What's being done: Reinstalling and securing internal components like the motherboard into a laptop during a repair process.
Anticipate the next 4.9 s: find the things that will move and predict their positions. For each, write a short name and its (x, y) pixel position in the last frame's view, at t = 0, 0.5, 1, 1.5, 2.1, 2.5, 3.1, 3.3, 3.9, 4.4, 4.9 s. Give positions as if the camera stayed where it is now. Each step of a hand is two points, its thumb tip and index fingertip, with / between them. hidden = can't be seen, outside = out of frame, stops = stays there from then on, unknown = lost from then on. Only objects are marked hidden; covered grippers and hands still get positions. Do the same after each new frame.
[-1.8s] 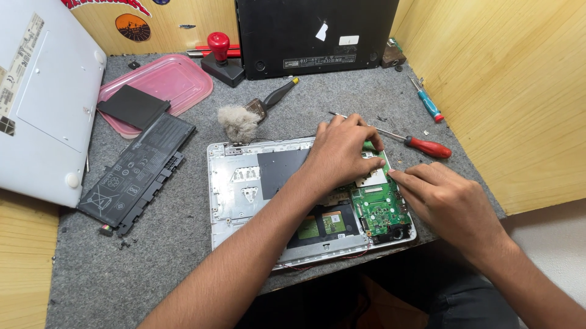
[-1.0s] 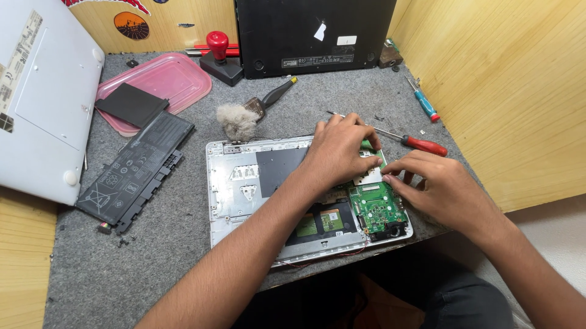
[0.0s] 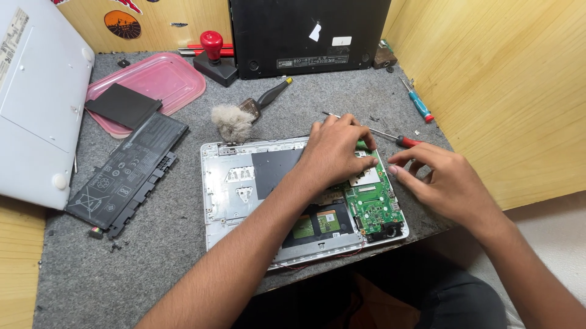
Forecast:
long red-handled screwdriver: (394, 138) (394, 138) (394, 138) (397, 140) (461, 223) (466, 226) (453, 224) (452, 223) (378, 126) (370, 129) (370, 129)
left hand: (378, 162)/(370, 150) (374, 161)/(369, 151) (374, 161)/(369, 151) (378, 164)/(370, 151) (377, 163)/(364, 156) (378, 165)/(371, 154) (387, 163)/(378, 163) (393, 154)/(377, 160) (381, 154)/(384, 152) (382, 147)/(382, 142) (382, 156)/(383, 150)
right hand: (392, 173)/(391, 167) (386, 173)/(389, 171) (399, 170)/(398, 167) (410, 151)/(412, 148) (492, 242)/(485, 235) (497, 247)/(488, 240) (479, 242)/(472, 234) (477, 244)/(471, 234) (394, 141)/(396, 124) (390, 157)/(387, 152) (390, 155)/(391, 151)

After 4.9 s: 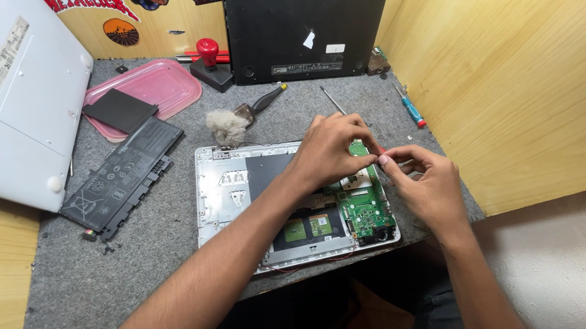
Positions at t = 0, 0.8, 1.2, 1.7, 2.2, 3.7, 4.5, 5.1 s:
left hand: (375, 159)/(376, 153) (369, 167)/(370, 161) (368, 168)/(370, 159) (369, 167)/(371, 159) (369, 168)/(370, 159) (370, 168)/(370, 159) (370, 168)/(370, 159) (349, 131)/(350, 134)
right hand: (383, 159)/(384, 155) (376, 178)/(378, 171) (377, 182)/(377, 178) (377, 178)/(379, 176) (379, 187)/(374, 177) (381, 187)/(375, 178) (381, 188)/(375, 180) (429, 155)/(424, 149)

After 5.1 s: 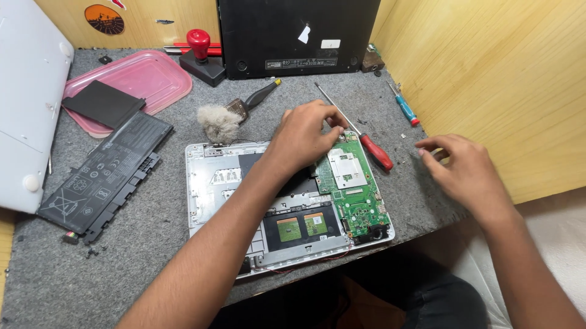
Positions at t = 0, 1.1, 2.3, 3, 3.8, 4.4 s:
left hand: (342, 129)/(344, 132) (250, 78)/(262, 82) (250, 82)/(260, 86) stops
right hand: (421, 154)/(416, 148) (371, 164)/(372, 154) (321, 184)/(322, 184) (327, 190)/(315, 181) (329, 190)/(317, 180) (363, 166)/(356, 154)

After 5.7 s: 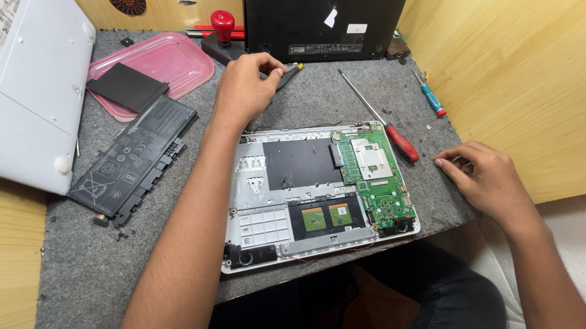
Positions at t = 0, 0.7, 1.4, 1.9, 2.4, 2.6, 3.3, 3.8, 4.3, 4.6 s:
right hand: (438, 163)/(438, 162) (348, 131)/(346, 129) (341, 136)/(340, 131) (346, 137)/(347, 132) (344, 139)/(344, 130) (344, 139)/(342, 132) (345, 139)/(342, 129) (359, 133)/(353, 122) (443, 150)/(437, 143) (435, 169)/(430, 160)

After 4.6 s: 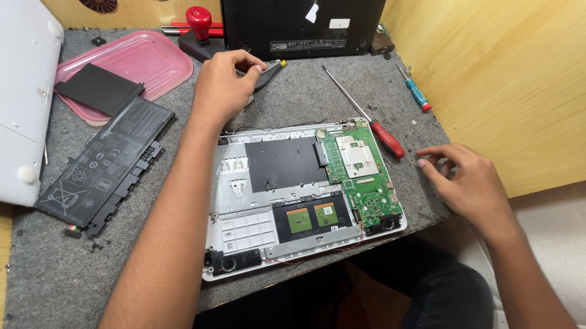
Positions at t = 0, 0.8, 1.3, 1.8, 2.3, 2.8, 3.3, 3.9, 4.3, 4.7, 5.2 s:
right hand: (421, 164)/(416, 155) (405, 214)/(401, 209) (402, 218)/(397, 209) (405, 219)/(398, 205) (398, 211)/(397, 210) (394, 213)/(396, 208) (399, 215)/(399, 207) (398, 211)/(400, 206) (405, 219)/(397, 208) (410, 225)/(402, 209) (407, 225)/(400, 209)

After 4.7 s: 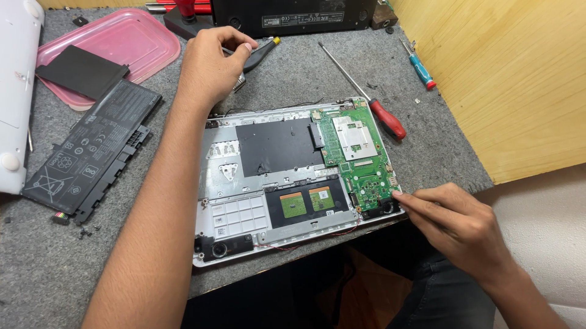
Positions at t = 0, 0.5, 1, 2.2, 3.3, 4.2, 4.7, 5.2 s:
right hand: (407, 208)/(398, 192) (404, 209)/(397, 192) (408, 209)/(398, 192) (397, 149)/(395, 144) (360, 210)/(359, 204) stops

